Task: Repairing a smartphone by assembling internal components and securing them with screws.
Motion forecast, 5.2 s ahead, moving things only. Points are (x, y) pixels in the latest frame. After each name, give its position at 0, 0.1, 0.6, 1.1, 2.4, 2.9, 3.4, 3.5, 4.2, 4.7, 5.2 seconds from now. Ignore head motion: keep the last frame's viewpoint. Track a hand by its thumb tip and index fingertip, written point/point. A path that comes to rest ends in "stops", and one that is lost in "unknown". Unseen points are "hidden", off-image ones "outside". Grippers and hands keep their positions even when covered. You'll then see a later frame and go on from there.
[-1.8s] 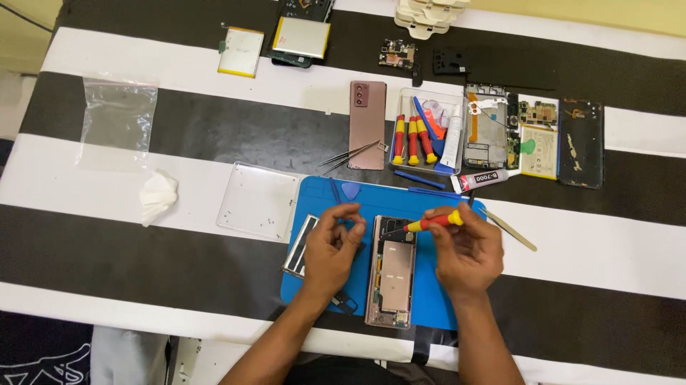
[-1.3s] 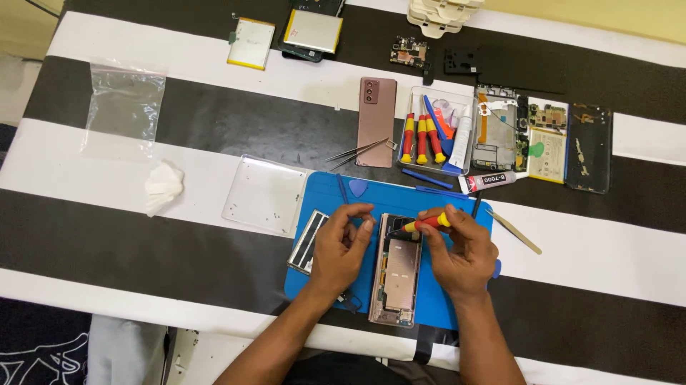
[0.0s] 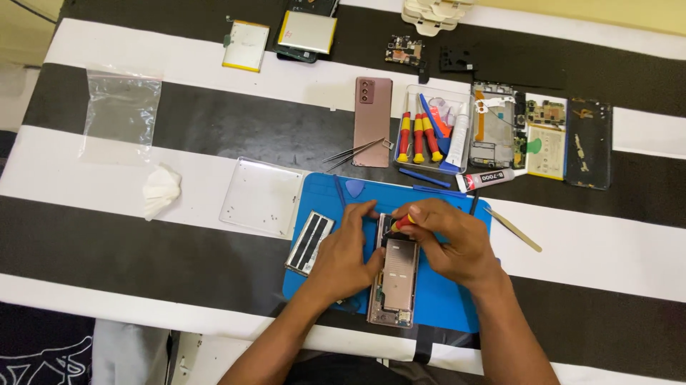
left hand: (378, 251)/(375, 205) (378, 250)/(374, 205) (377, 244)/(374, 210) (379, 248)/(383, 218) (380, 252)/(372, 251) (382, 256)/(379, 251) (388, 252)/(377, 257) (387, 250)/(376, 259) (383, 255)/(376, 244) (381, 251)/(379, 245) (383, 254)/(381, 244)
right hand: (403, 227)/(405, 209) (403, 225)/(406, 207) (406, 222)/(410, 203) (407, 221)/(411, 201) (412, 225)/(419, 203) (413, 224)/(419, 202) (412, 224)/(420, 202) (413, 224)/(420, 202) (414, 224)/(420, 201) (410, 226)/(415, 204) (408, 229)/(413, 207)

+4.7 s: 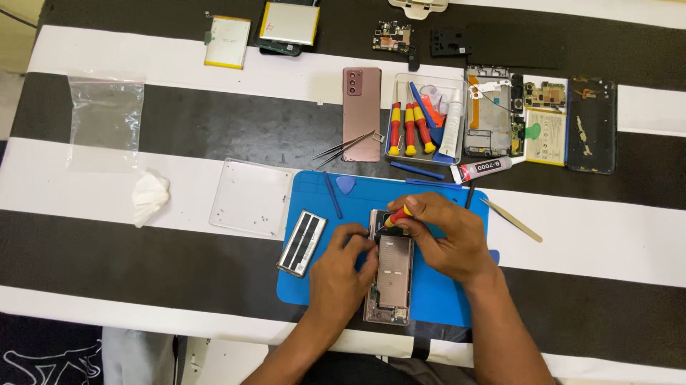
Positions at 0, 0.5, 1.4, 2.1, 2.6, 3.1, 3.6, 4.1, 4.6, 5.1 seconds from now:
red and yellow precision screwdriver: (394, 218) (394, 219) (391, 217) (387, 224) (381, 225) (384, 223) (378, 228) (385, 220) (379, 224) (377, 219)
right hand: (401, 223)/(404, 201) (399, 227)/(400, 205) (391, 224)/(396, 205) (381, 238)/(393, 219) (394, 230)/(388, 224) (383, 232)/(390, 219) (387, 228)/(383, 223) (392, 217)/(391, 218) (386, 223)/(378, 221) (380, 225)/(381, 214)

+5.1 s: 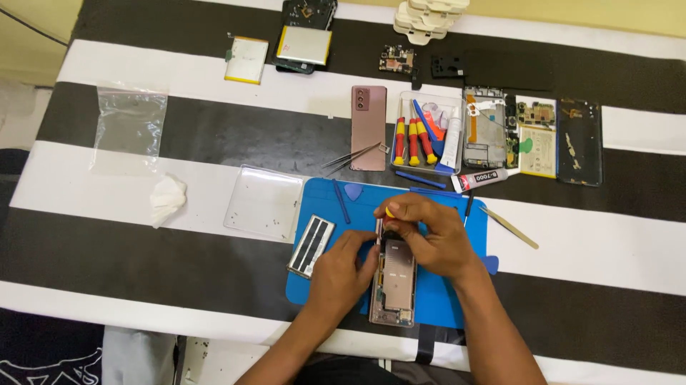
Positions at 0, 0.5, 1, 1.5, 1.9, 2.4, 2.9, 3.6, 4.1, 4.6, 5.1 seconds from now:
red and yellow precision screwdriver: (387, 217) (393, 214) (390, 213) (390, 216) (391, 219) (399, 218) (454, 200) (461, 196) (448, 199) (445, 200) (433, 201)
left hand: (378, 250)/(375, 235) (379, 249)/(373, 232) (382, 242)/(374, 234) (380, 246)/(373, 234) (381, 247)/(375, 234) (379, 249)/(374, 237) (380, 235)/(378, 240) (204, 271)/(196, 255) (384, 235)/(369, 239) (382, 240)/(364, 240) (325, 224)/(324, 216)
right hand: (389, 224)/(391, 212) (393, 218)/(392, 207) (391, 217)/(388, 204) (389, 220)/(387, 210) (388, 222)/(387, 214) (401, 218)/(412, 208) (461, 199)/(484, 183) (474, 193)/(495, 181) (454, 195)/(475, 175) (454, 195)/(476, 174) (437, 201)/(459, 185)

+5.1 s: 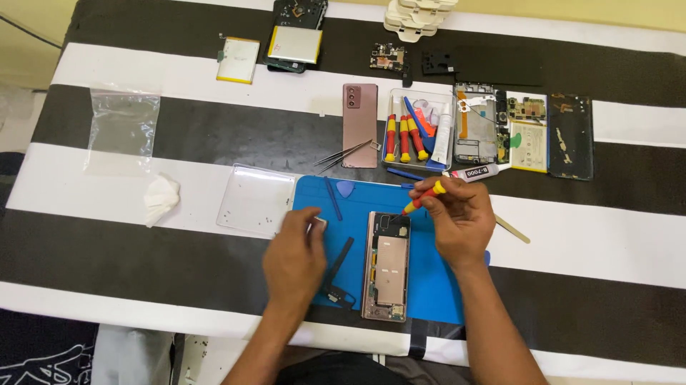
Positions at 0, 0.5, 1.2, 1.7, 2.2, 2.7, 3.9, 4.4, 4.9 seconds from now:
red and yellow precision screwdriver: (422, 198) (432, 196) (325, 189) (272, 187) (297, 183) (414, 194) (420, 190) (425, 186) (425, 187)
left hand: (317, 222)/(315, 214) (257, 222)/(253, 221) (232, 225)/(233, 216) (232, 224)/(235, 215) (230, 225)/(234, 216) (238, 224)/(242, 217) (373, 247)/(386, 228) (404, 242)/(378, 199) (403, 236)/(383, 209)
right hand: (426, 198)/(448, 182) (436, 188)/(462, 179) (329, 190)/(342, 171) (272, 180)/(280, 165) (306, 174)/(316, 160) (428, 187)/(447, 173) (434, 179)/(451, 166) (440, 178)/(457, 167) (441, 178)/(457, 168)

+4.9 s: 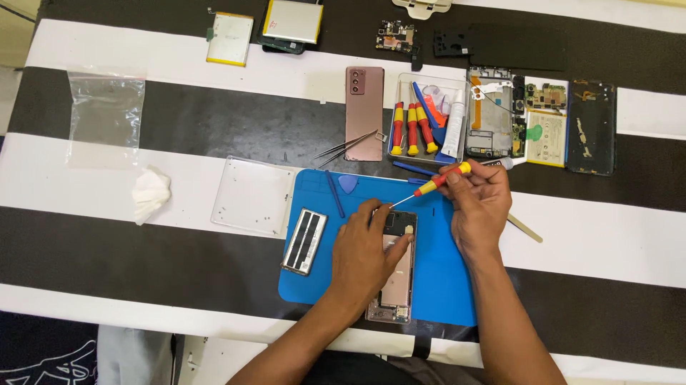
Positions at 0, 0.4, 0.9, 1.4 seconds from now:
red and yellow precision screwdriver: (435, 183) (439, 183) (437, 184) (454, 181)
left hand: (410, 236)/(390, 207) (406, 236)/(393, 207) (410, 271)/(406, 235) (417, 264)/(413, 228)
right hand: (453, 174)/(470, 163) (456, 174)/(473, 163) (455, 176)/(471, 167) (473, 172)/(492, 165)

